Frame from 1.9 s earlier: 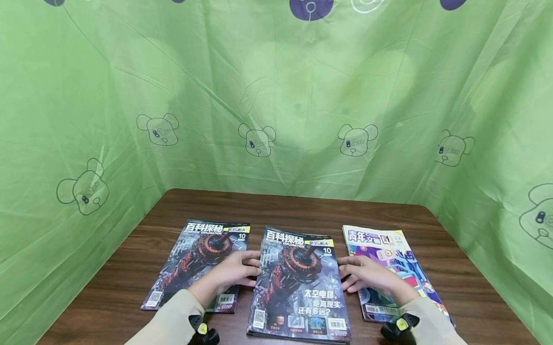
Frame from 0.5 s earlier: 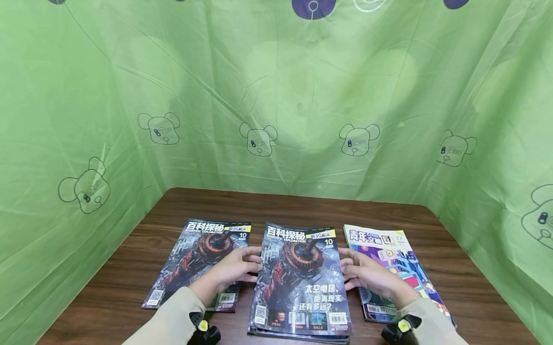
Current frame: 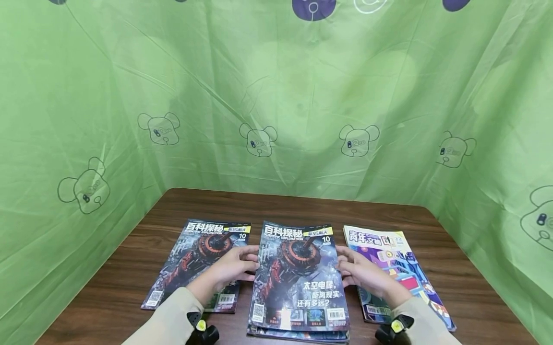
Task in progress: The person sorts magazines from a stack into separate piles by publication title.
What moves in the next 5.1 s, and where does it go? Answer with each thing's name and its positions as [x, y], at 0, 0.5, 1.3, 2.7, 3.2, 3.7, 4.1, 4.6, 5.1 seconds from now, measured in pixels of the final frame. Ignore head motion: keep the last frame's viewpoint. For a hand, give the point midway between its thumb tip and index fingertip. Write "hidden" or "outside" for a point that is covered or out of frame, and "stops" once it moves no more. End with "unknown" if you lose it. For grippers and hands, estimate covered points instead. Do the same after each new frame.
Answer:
dark science magazine with red space-elevator cover: [298, 274] [285, 267] [252, 263] [210, 260] [205, 261] stops
left hand: [257, 258] [245, 251] [214, 244] [172, 241] [168, 243] [167, 249] [166, 251] [167, 251] [170, 246]
right hand: [335, 258] [322, 252] [291, 252] [247, 250] [243, 251] [242, 252] [242, 250] [244, 249] [254, 247]

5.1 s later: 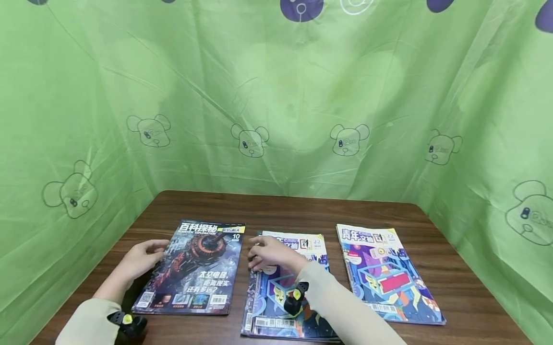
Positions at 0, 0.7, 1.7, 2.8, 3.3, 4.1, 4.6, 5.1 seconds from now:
colorful purple illustrated magazine: [293, 283] [293, 283] [293, 283] [293, 283] [293, 283] [298, 283] [302, 283] [305, 281]
left hand: [162, 250] [194, 248] [234, 257] [250, 263] [252, 265] [256, 270] [262, 269] [265, 273]
right hand: [247, 248] [268, 249] [296, 259] [330, 261] stops

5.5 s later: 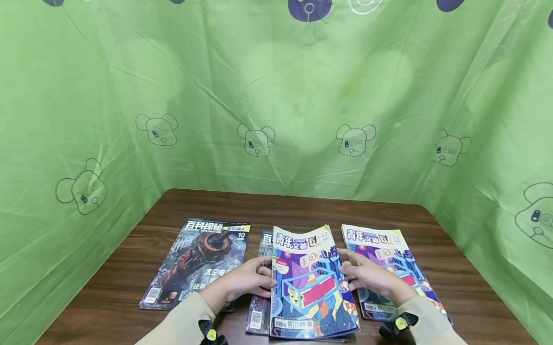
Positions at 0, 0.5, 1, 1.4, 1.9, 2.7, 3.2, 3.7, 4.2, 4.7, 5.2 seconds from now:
colorful purple illustrated magazine: [309, 279] [314, 277] [326, 270] [341, 268] [357, 267] [381, 268] [388, 270] [392, 272] stops
left hand: [273, 272] [276, 269] [292, 264] [304, 260] [320, 260] [344, 262] [354, 266] [357, 270] [358, 271] [358, 269] [355, 267]
right hand: [338, 261] [343, 259] [357, 253] [371, 250] [386, 251] [411, 253] [418, 255] [422, 258] [423, 265] [423, 266] [421, 261]

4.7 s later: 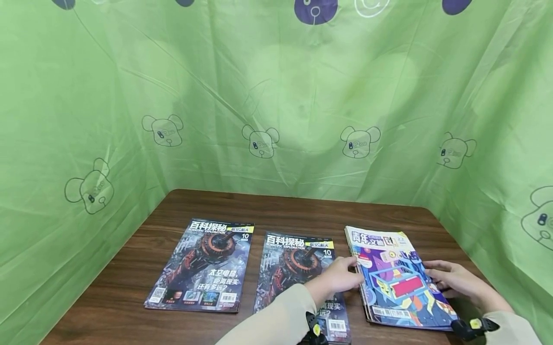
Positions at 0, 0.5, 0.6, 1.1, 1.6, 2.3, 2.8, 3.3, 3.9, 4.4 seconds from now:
left hand: [362, 271] [360, 269] [358, 268] [345, 264] [325, 260] [299, 258] [275, 255] [260, 257] [261, 264] [261, 266]
right hand: [428, 269] [426, 264] [424, 263] [402, 257] [377, 255] [350, 257] [342, 262] stops

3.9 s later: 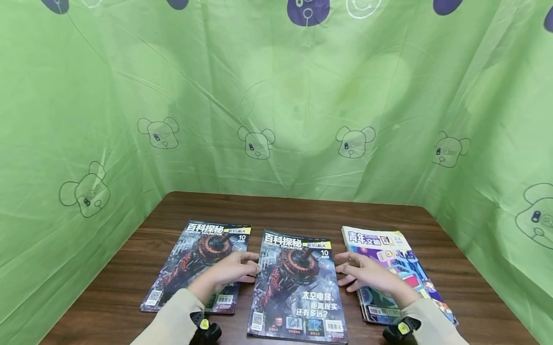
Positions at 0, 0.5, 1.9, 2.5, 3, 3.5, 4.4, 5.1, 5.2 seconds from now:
dark science magazine with red space-elevator cover: [296, 284] [296, 283] [298, 275] [293, 270] [278, 266] [263, 262] [226, 259] [211, 260] [208, 260]
left hand: [257, 265] [258, 267] [260, 264] [254, 258] [239, 253] [225, 250] [190, 246] [174, 246] [171, 246]
right hand: [338, 264] [338, 265] [338, 264] [331, 265] [317, 260] [300, 255] [264, 253] [246, 255] [244, 256]

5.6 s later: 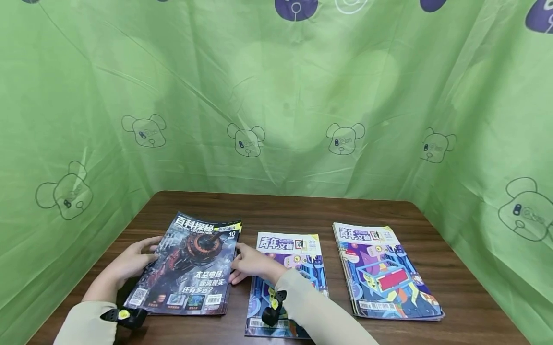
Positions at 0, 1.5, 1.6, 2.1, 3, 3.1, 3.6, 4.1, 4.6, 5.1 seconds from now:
left hand: [154, 249] [158, 246] [159, 246] [170, 244] [212, 247] [217, 248] [234, 250] [244, 254] [247, 256] [250, 261]
right hand: [229, 257] [232, 255] [232, 255] [239, 253] [265, 253] [267, 253] [282, 254] [300, 255] [318, 254] [322, 256]

